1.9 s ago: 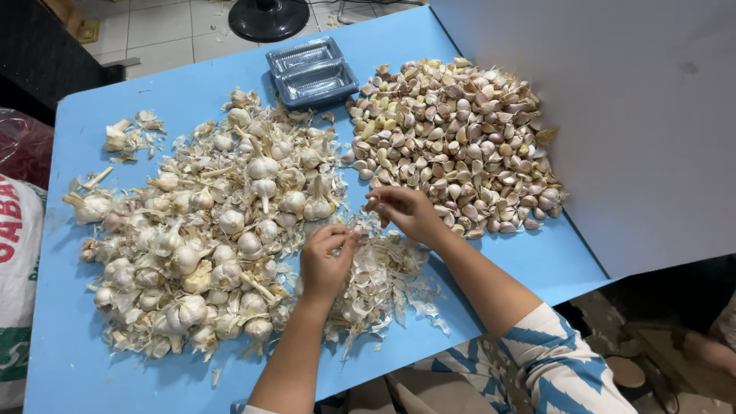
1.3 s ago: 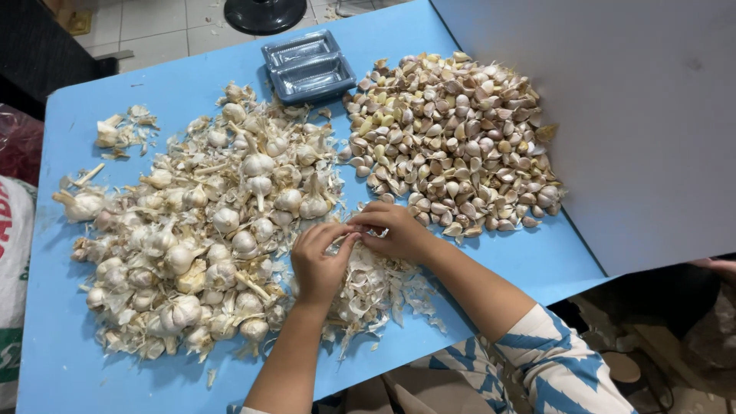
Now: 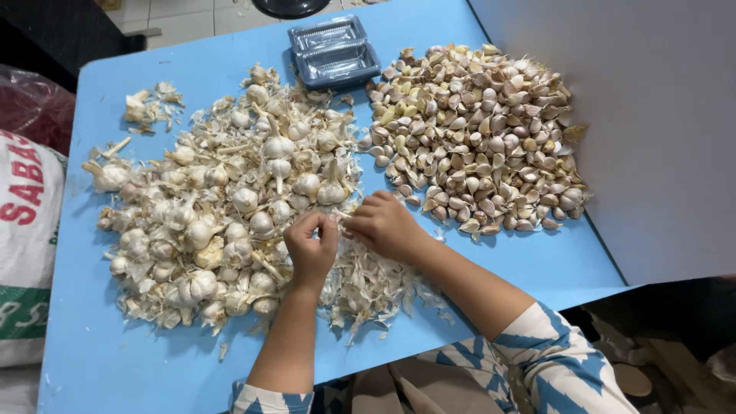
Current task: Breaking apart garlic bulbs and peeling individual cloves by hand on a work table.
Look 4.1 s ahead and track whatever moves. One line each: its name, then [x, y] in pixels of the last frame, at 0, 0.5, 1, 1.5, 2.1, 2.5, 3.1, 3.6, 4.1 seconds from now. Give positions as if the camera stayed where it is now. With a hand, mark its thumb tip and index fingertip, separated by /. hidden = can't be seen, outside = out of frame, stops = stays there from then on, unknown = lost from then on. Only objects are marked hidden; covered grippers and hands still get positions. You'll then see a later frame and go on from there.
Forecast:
white garlic bulb: [332, 192] [332, 192] [332, 192] [332, 192] [318, 188] [339, 202] [345, 214] [353, 222] [351, 227]
left hand: [330, 214]/[329, 237] [340, 218]/[336, 245] [375, 227]/[373, 234] [283, 214]/[278, 199] [287, 206]/[292, 187] [342, 208]/[319, 183] [360, 217]/[347, 201] [364, 220]/[361, 204] [363, 222]/[369, 212]
right hand: [344, 232]/[346, 228] [349, 223]/[342, 211] [480, 120]/[465, 123] [363, 151]/[357, 137] [332, 206]/[323, 177] [349, 212]/[337, 198] [347, 222]/[357, 221] [351, 242]/[362, 224] [349, 246]/[369, 239]

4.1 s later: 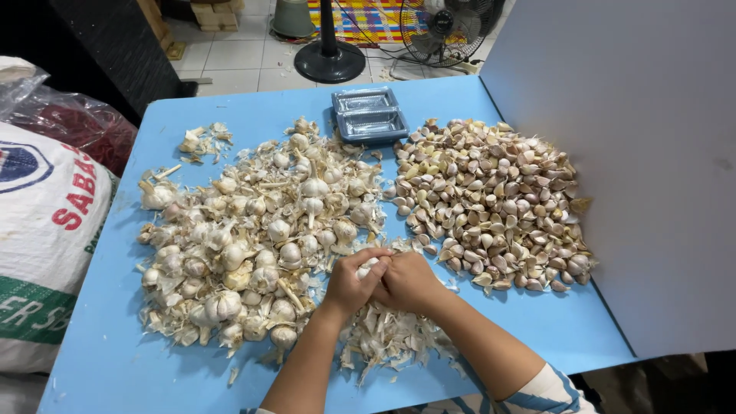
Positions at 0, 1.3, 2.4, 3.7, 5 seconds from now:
white garlic bulb: [369, 268] [349, 253] [373, 261] [380, 246] [376, 256]
left hand: [386, 262]/[392, 254] [329, 232]/[365, 241] [385, 259]/[374, 263] [383, 255]/[379, 243] [386, 267]/[388, 242]
right hand: [369, 284]/[388, 280] [387, 300]/[379, 245] [380, 271]/[381, 252] [396, 240]/[390, 228] [388, 252]/[388, 252]

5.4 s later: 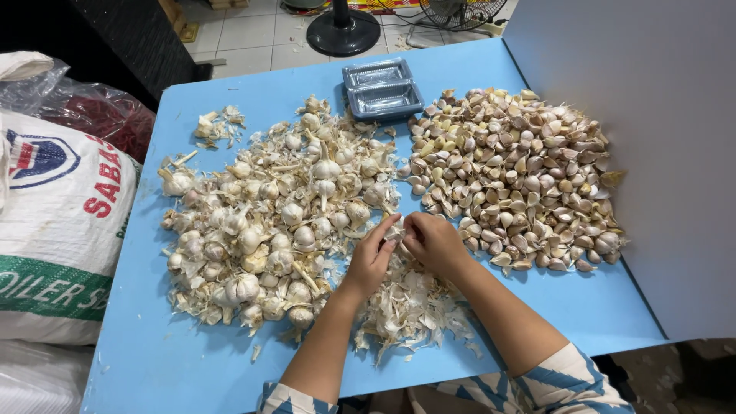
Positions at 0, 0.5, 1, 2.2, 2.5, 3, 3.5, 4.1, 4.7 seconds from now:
left hand: [393, 245]/[401, 219] [387, 243]/[398, 222] [388, 242]/[400, 219] [395, 247]/[399, 227] [397, 251]/[401, 230] [395, 250]/[401, 240] [388, 240]/[398, 230] stops
right hand: [408, 235]/[407, 229] [421, 225]/[418, 225] [401, 235]/[401, 233] [403, 239]/[403, 234] [404, 241]/[406, 240] [428, 220]/[423, 219] [397, 241]/[387, 226] [401, 232]/[399, 233] [423, 224]/[410, 220]

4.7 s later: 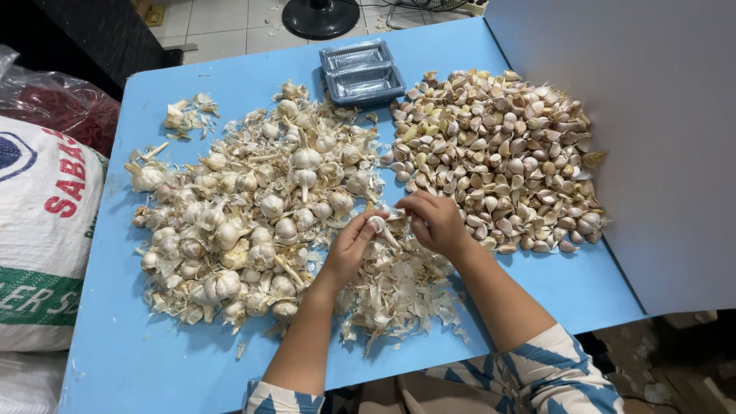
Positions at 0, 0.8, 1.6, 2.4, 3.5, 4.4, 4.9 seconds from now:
left hand: [372, 222]/[388, 213] [378, 231]/[381, 208] [380, 229]/[388, 229] [377, 229]/[380, 230] [375, 227]/[378, 225] [386, 233]/[387, 238] [382, 237]/[387, 238]
right hand: [410, 209]/[395, 206] [380, 239]/[372, 222] [376, 236]/[376, 228] [374, 237]/[368, 219] [374, 233]/[369, 223] [384, 243]/[385, 235] [375, 243]/[380, 234]

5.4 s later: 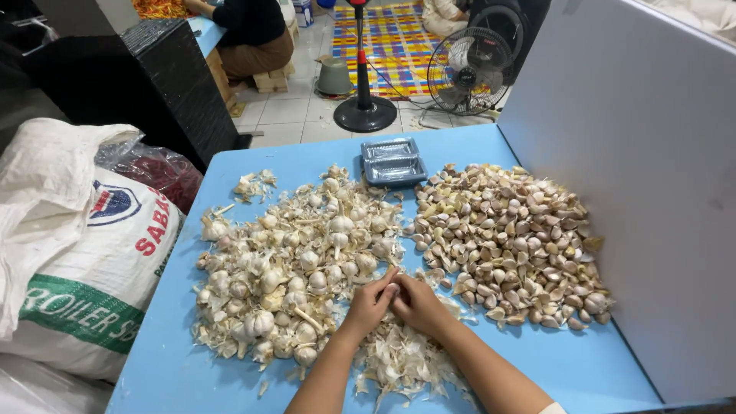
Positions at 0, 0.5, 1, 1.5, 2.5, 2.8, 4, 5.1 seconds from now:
white garlic bulb: [393, 287] [397, 287] [399, 291] [392, 286] [397, 284] [412, 270] [390, 281] hidden
left hand: [394, 289]/[398, 268] [400, 288]/[398, 281] [401, 292]/[396, 298] [390, 274]/[401, 302] [390, 283]/[393, 285] [395, 295]/[394, 299] [385, 274]/[396, 277] [397, 285]/[398, 289]
right hand: [393, 298]/[386, 285] [401, 291]/[393, 280] [399, 296]/[399, 287] [398, 292]/[397, 280] [399, 290]/[393, 277] [414, 270]/[405, 267] [395, 289]/[391, 290] [499, 227]/[503, 221]

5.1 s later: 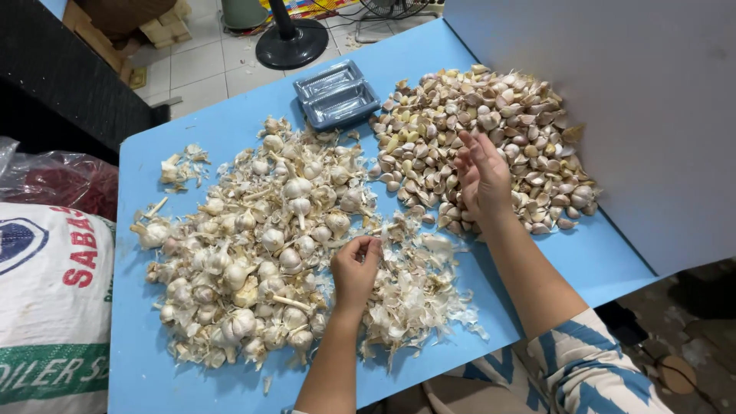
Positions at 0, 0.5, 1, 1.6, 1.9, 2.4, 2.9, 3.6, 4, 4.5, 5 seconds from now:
pale garlic clove with papery skin: hidden hidden hidden [379, 273] [367, 257] [383, 255] [386, 250] [378, 239] [379, 238] [373, 247] [380, 246]
left hand: [379, 241]/[382, 244] [368, 239]/[373, 238] [365, 240]/[366, 240] [396, 284]/[382, 263] [381, 249]/[381, 247] [387, 256]/[386, 252] [379, 247]/[386, 243] [382, 249]/[383, 234] [379, 243]/[381, 227] [383, 253]/[380, 236] [380, 253]/[381, 232]
right hand: [475, 145]/[477, 134] [409, 200]/[402, 198] [390, 238]/[388, 233] [418, 272]/[408, 260] [403, 257]/[400, 245] [403, 268]/[395, 249] [392, 260]/[379, 246] [388, 232]/[382, 228] [388, 235]/[394, 236] [381, 246]/[374, 240] [385, 242]/[379, 240]

